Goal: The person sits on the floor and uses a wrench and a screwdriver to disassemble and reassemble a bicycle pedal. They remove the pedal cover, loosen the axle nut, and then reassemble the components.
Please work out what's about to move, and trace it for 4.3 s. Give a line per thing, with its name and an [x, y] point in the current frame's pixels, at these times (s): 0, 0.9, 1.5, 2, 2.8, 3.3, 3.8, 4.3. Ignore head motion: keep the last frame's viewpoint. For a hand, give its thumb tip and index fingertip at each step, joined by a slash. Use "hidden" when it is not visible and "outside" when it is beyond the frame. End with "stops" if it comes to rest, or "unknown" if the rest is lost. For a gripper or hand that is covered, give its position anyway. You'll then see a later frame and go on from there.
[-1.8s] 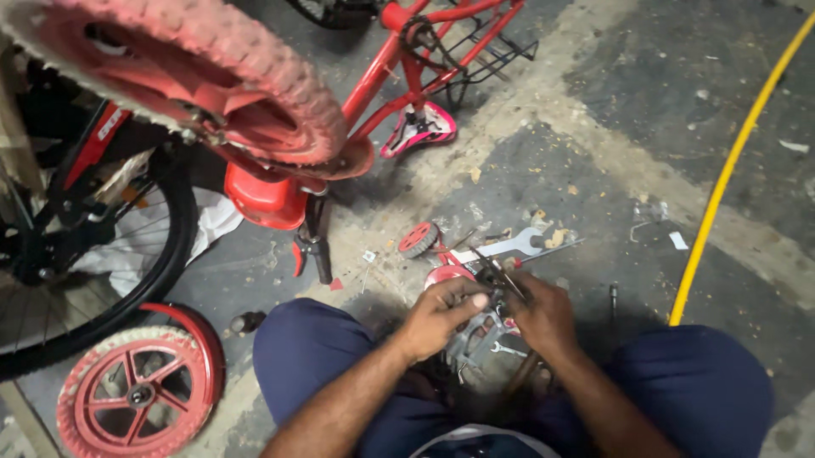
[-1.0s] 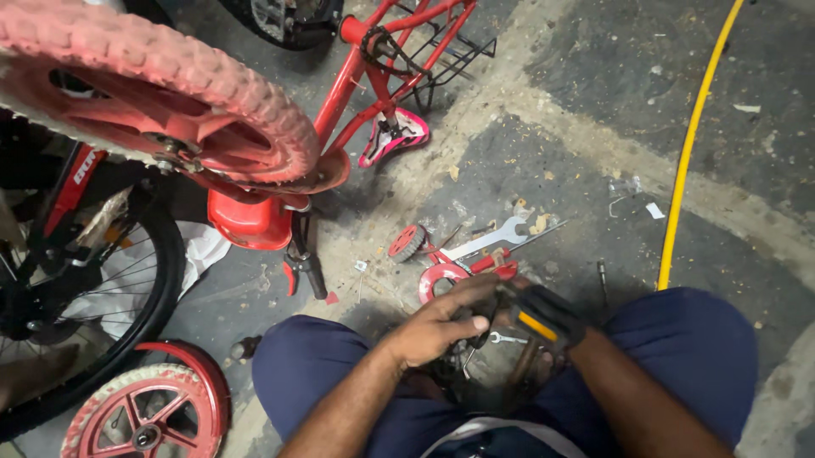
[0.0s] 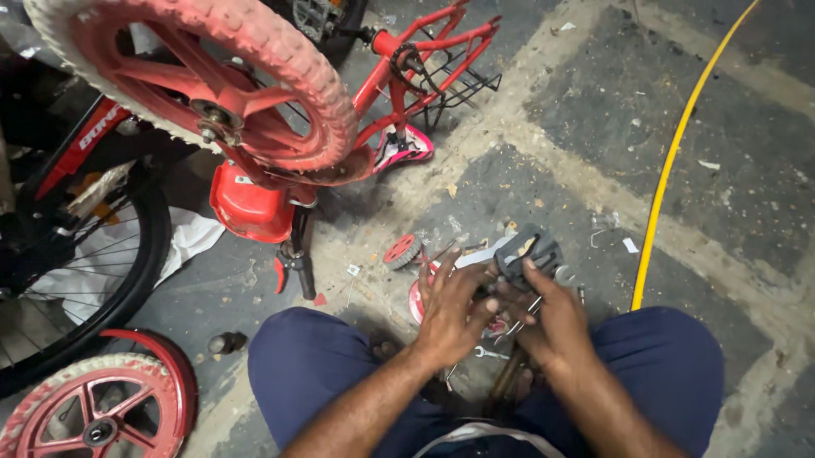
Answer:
black pedal with orange reflector: [527, 258] [570, 327] [565, 326] [558, 327] [560, 333] [561, 335] [554, 340] [555, 342]
small silver open-end wrench: [535, 305] [626, 349] [567, 344] [548, 363] [544, 372] [596, 315] [582, 328] [588, 332]
black crank with sprocket: [484, 299] [511, 348] [511, 356] [513, 343] [500, 353] [497, 354] [479, 365] [475, 369]
left hand: [492, 303]/[487, 274] [517, 321]/[524, 317] [521, 332]/[523, 340] [515, 336]/[518, 335] [519, 346]/[521, 338] [504, 328]/[513, 326] [490, 318]/[509, 329] [494, 325]/[506, 338]
right hand: [531, 266]/[514, 268] [645, 382]/[646, 353] [587, 365]/[582, 345] [556, 394]/[552, 347] [555, 403]/[551, 379] [568, 341]/[580, 322] [557, 362]/[582, 332] [559, 365]/[586, 344]

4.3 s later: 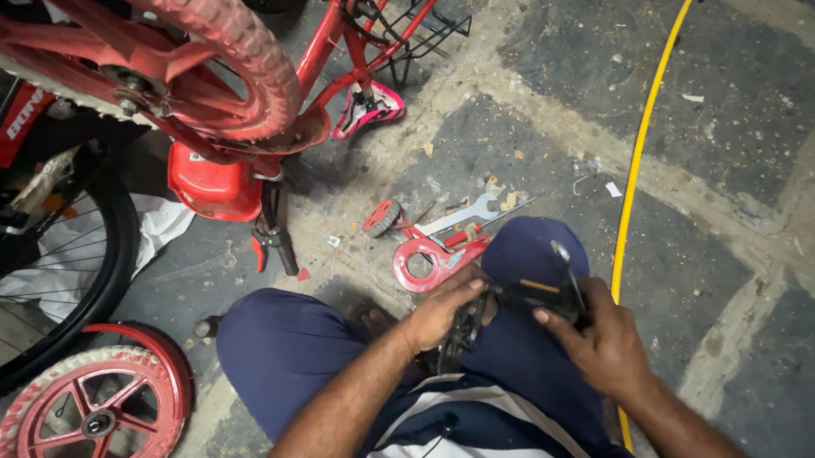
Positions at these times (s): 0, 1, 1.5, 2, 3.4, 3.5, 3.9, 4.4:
black pedal with orange reflector: [540, 293] [536, 312] [536, 317] [540, 316] [555, 323] [557, 324] [575, 320] [578, 323]
small silver open-end wrench: [572, 280] [572, 287] [570, 298] [575, 299] [645, 292] [651, 297] [629, 298] [587, 329]
black crank with sprocket: [463, 326] [487, 312] [489, 309] [492, 308] [513, 308] [518, 308] [538, 310] [546, 313]
left hand: [479, 282]/[492, 294] [518, 336]/[504, 305] [519, 331]/[507, 303] [526, 320]/[508, 296] [543, 326]/[523, 305] [548, 329]/[528, 309] [566, 331]/[546, 305] [567, 335]/[552, 302]
right hand: [545, 314]/[571, 291] [551, 312]/[554, 304] [547, 322]/[550, 305] [550, 321]/[553, 307] [663, 309]/[639, 285] [653, 314]/[643, 283] [642, 293]/[629, 278] [586, 335]/[613, 310]

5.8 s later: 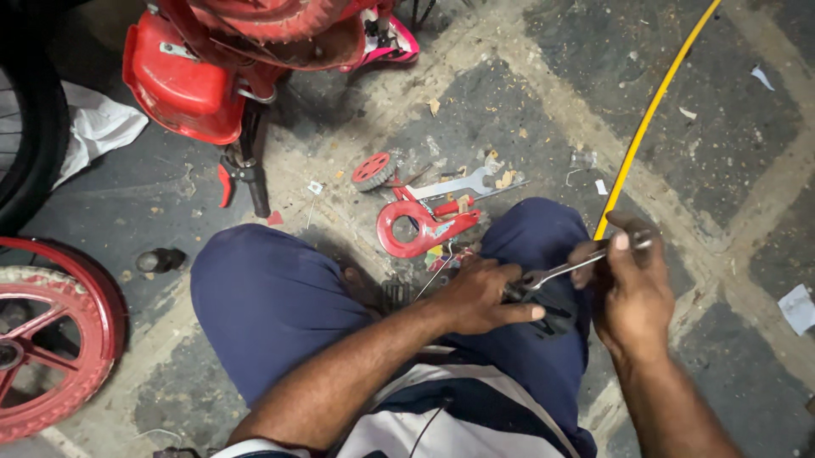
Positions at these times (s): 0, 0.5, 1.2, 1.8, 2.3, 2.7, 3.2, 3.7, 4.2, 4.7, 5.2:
black pedal with orange reflector: [550, 312] [545, 306] [544, 305] [540, 297] [436, 281] [442, 291] stops
small silver open-end wrench: [586, 261] [634, 307] [593, 311] [594, 311] [493, 276] [432, 254] [451, 253] [471, 252] [491, 251] [468, 213] [462, 220]
black crank with sprocket: [513, 293] [503, 290] [484, 271] [473, 267] [350, 193] [367, 187] [355, 183] [361, 184] [437, 256] [424, 216] [420, 218]
left hand: [535, 320]/[511, 292] [533, 312]/[510, 292] [502, 277]/[504, 273] [499, 277]/[508, 251] [382, 174]/[382, 165] [394, 163]/[391, 158] [387, 153]/[384, 145] [396, 155]/[393, 143] [417, 162]/[450, 160] [410, 184]/[418, 169] [426, 209]/[425, 183]
right hand: [621, 235]/[612, 217] [612, 295]/[604, 281] [559, 308]/[569, 294] [556, 303]/[568, 288] [431, 277]/[438, 260] [416, 264]/[419, 241] [514, 335]/[531, 272] unknown

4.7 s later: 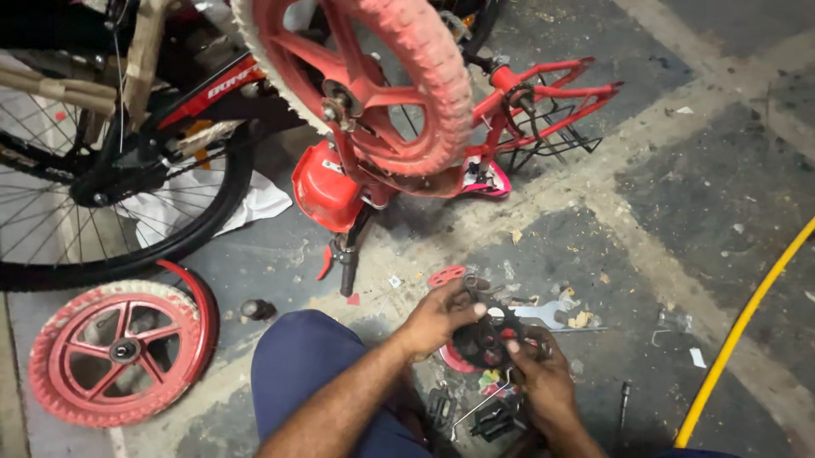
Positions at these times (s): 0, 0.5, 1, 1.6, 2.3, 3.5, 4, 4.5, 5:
small silver open-end wrench: [535, 346] [527, 352] [511, 363] [507, 369] [515, 369] [548, 364] [524, 359] [537, 366] [553, 356]
black crank with sprocket: [488, 336] [483, 337] [476, 341] [473, 343] [479, 350] [458, 366] [448, 366] [456, 367] [455, 364]
dark gray pedal: [442, 408] [442, 408] [442, 408] [442, 408] [442, 408] [512, 373] [501, 370] [507, 379] [510, 379]
left hand: [478, 301]/[490, 289] [490, 329]/[494, 304] [484, 324]/[477, 296] [483, 322]/[476, 292] [483, 306]/[487, 289] [493, 338]/[499, 331] [485, 350]/[488, 342] stops
right hand: [510, 345]/[516, 331] [500, 343]/[504, 335] [487, 357]/[484, 346] [483, 364]/[480, 358] [494, 365]/[487, 355] [527, 359]/[531, 333] [510, 357]/[521, 323] [508, 361]/[520, 326] [515, 357]/[526, 330]

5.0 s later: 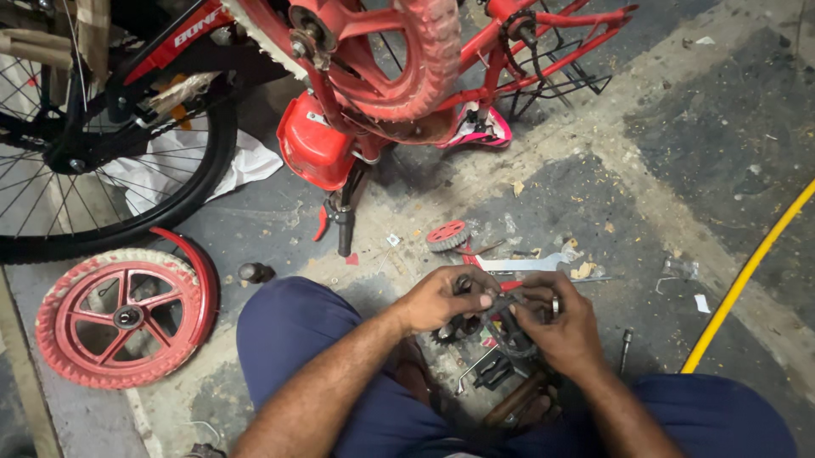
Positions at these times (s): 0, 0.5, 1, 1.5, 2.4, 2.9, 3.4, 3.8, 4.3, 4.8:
black pedal with orange reflector: [493, 371] [493, 371] [493, 371] [493, 371] [499, 381] [503, 344] [524, 341] [502, 351] [518, 366] [512, 363]
small silver open-end wrench: [555, 307] [558, 307] [555, 308] [528, 303] hidden hidden [561, 371] [534, 397] [550, 405] [567, 382]
black crank with sprocket: [456, 318] [456, 318] [456, 319] [452, 290] [451, 291] [461, 319] [454, 332] [449, 354] [458, 356] [468, 351]
dark gray pedal: [511, 329] [508, 327] [508, 330] [498, 322] [455, 385] stops
left hand: [488, 304]/[495, 296] [484, 302]/[497, 291] [489, 304]/[492, 298] [466, 267]/[472, 260] [457, 244]/[465, 251] [491, 287]/[493, 259] [486, 328]/[505, 296] [483, 345]/[504, 310] [485, 361]/[506, 317] [500, 412]/[490, 310]
right hand: [517, 309]/[528, 282] [519, 309]/[529, 283] [516, 312]/[527, 285] [506, 308]/[516, 288] [482, 372]/[478, 361] [499, 353]/[505, 314] [529, 355]/[545, 326] [518, 375]/[527, 344] [523, 378]/[539, 353] [526, 372]/[534, 351]

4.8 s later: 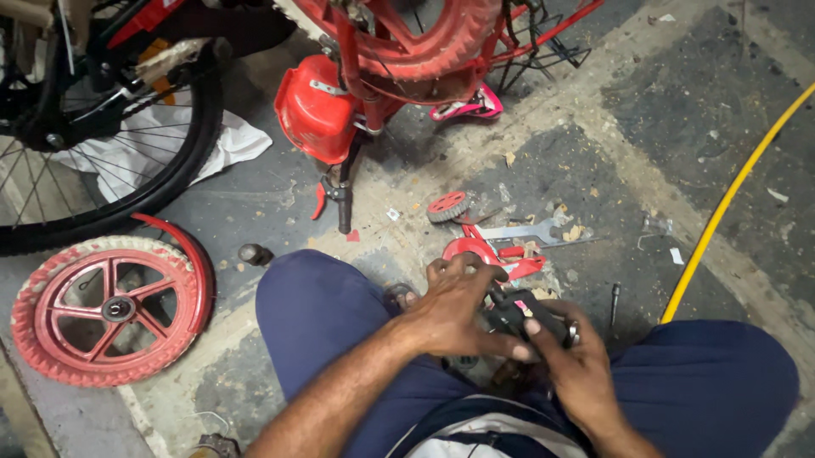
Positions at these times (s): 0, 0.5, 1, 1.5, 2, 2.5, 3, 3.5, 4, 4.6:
black pedal with orange reflector: [525, 318] [512, 303] [485, 281] [437, 280] [456, 314] [444, 327] [420, 327] [432, 359] [410, 387] [473, 378]
small silver open-end wrench: [572, 332] [556, 304] [526, 291] [506, 285] [491, 280] [486, 316] [503, 316] [511, 335] [485, 332] [540, 335]
black crank with sprocket: [481, 312] [462, 296] [439, 273] [443, 339] [467, 273] [468, 307] [464, 320] [474, 326] [452, 328] [504, 316]
left hand: [518, 362]/[497, 273] [502, 302]/[480, 248] [459, 268]/[463, 251] [435, 277]/[419, 250] [466, 290]/[442, 260] [453, 282]/[457, 274] [446, 324]/[438, 285] [456, 349]/[451, 295] [437, 367]/[438, 309] [493, 360]/[504, 299]
right hand: [534, 327]/[538, 308] [520, 301]/[518, 285] [489, 290]/[491, 261] [425, 330]/[412, 297] [471, 285]/[479, 272] [475, 316]/[480, 298] [480, 312]/[485, 300] [488, 326]/[495, 317] [466, 325]/[467, 310] [518, 324]/[524, 305]

